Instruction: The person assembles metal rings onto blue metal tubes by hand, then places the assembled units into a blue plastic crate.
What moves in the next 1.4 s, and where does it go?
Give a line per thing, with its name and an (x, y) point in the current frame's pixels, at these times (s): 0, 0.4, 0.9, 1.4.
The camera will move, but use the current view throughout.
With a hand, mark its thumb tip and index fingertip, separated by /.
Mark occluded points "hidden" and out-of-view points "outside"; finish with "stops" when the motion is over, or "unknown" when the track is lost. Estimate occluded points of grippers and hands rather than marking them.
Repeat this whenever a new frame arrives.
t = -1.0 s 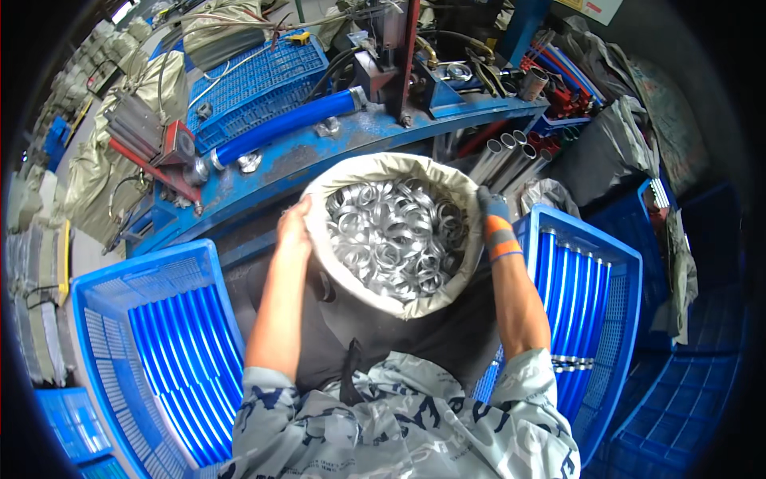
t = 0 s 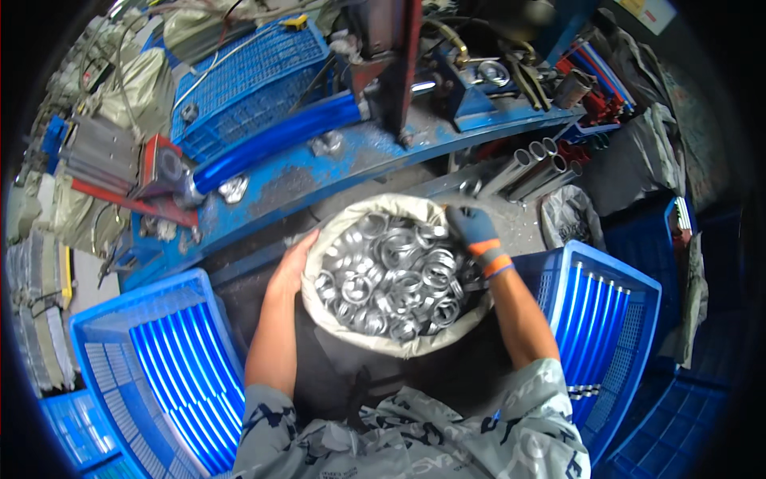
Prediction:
white sack of metal rings: (396, 275) (412, 274) stops
left hand: (316, 229)/(327, 233) (302, 255)/(293, 245) (291, 292)/(272, 281) (313, 273)/(302, 265)
right hand: (453, 209)/(451, 213) (461, 227)/(466, 215) (470, 205)/(468, 208) (441, 199)/(440, 186)

